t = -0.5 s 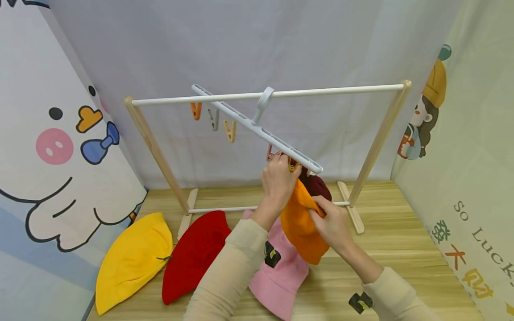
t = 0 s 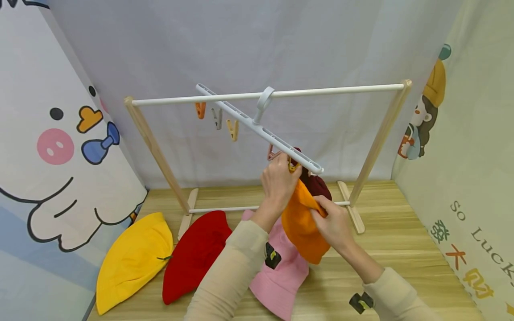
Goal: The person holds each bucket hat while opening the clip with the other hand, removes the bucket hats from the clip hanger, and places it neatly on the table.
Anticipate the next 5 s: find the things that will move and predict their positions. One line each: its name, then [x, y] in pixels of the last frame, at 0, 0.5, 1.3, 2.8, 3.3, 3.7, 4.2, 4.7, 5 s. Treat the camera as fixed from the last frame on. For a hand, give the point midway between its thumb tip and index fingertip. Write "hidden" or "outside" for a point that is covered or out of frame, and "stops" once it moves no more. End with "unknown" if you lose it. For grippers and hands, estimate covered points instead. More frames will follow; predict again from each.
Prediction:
orange bucket hat: [304, 223] [304, 225] [305, 225] [316, 234] [320, 235] [321, 238] [325, 240] [328, 243] [330, 245]
pale blue clip hanger: [257, 128] [256, 127] [256, 127] [258, 129] [253, 130] [250, 131] [246, 132] stops
right hand: [304, 202] [306, 200] [307, 200] [319, 207] [323, 209] [325, 212] [328, 214] [334, 216] [337, 216]

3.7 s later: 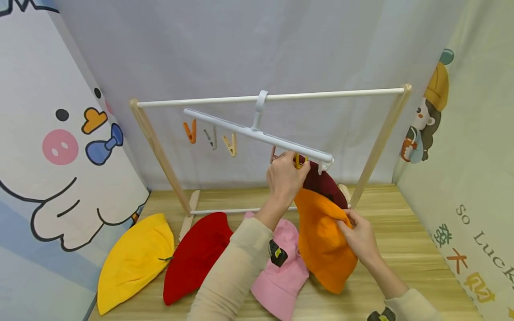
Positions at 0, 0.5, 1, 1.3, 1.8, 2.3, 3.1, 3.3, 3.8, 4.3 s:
orange bucket hat: [325, 241] [329, 243] [332, 245] [334, 247] [335, 249] [337, 253] [339, 257] stops
right hand: [329, 214] [332, 216] [338, 218] [341, 218] [345, 221] [349, 225] [350, 233] stops

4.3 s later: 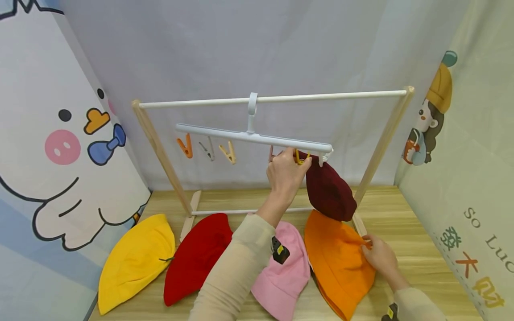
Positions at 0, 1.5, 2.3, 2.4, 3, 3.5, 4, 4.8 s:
right hand: [354, 238] [347, 207] [338, 199] [336, 199] [334, 197] [337, 198] [340, 198] [342, 200]

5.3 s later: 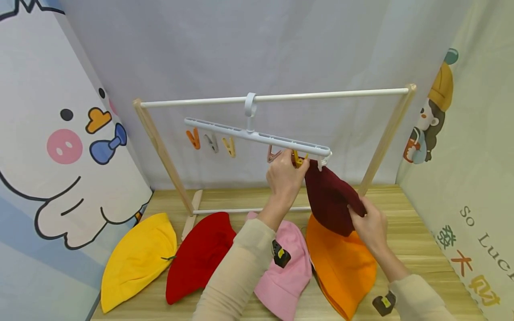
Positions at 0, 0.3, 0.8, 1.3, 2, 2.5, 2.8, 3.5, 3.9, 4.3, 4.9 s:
maroon bucket hat: [332, 200] [331, 203] [331, 205] [331, 207] [330, 211] [329, 215] [328, 218] [324, 220] [321, 222] stops
left hand: [295, 160] [294, 162] [291, 161] [289, 164] [302, 173] [306, 176] [307, 176] [311, 172] stops
right hand: [342, 202] [343, 205] [341, 206] [341, 209] [340, 213] [338, 216] [336, 218] [326, 223] [321, 228] stops

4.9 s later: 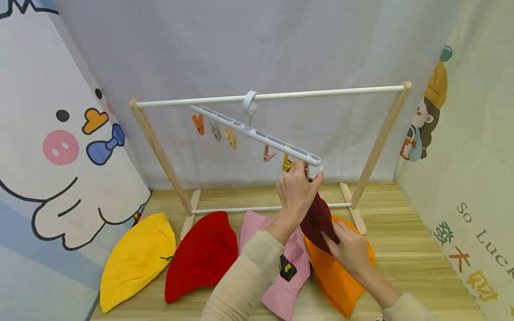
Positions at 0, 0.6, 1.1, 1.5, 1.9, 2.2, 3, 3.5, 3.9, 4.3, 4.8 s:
maroon bucket hat: [317, 222] [319, 223] [320, 224] [323, 224] [324, 226] [326, 226] [335, 227] [343, 223] [351, 218] [364, 217] [378, 218]
right hand: [318, 227] [321, 227] [324, 226] [328, 225] [331, 225] [334, 225] [342, 225] [349, 222] [360, 220] [373, 221] [387, 220]

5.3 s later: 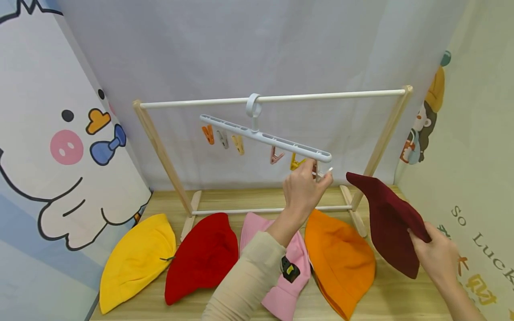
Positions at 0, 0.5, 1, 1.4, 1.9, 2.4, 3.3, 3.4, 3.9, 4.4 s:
maroon bucket hat: [394, 226] [405, 230] [416, 234] [422, 237] [427, 238] [423, 238] [403, 233] [403, 233] [402, 241] [407, 247]
right hand: [401, 228] [413, 232] [422, 233] [430, 232] [434, 230] [428, 232] [411, 237] [409, 238] [396, 247] [387, 250]

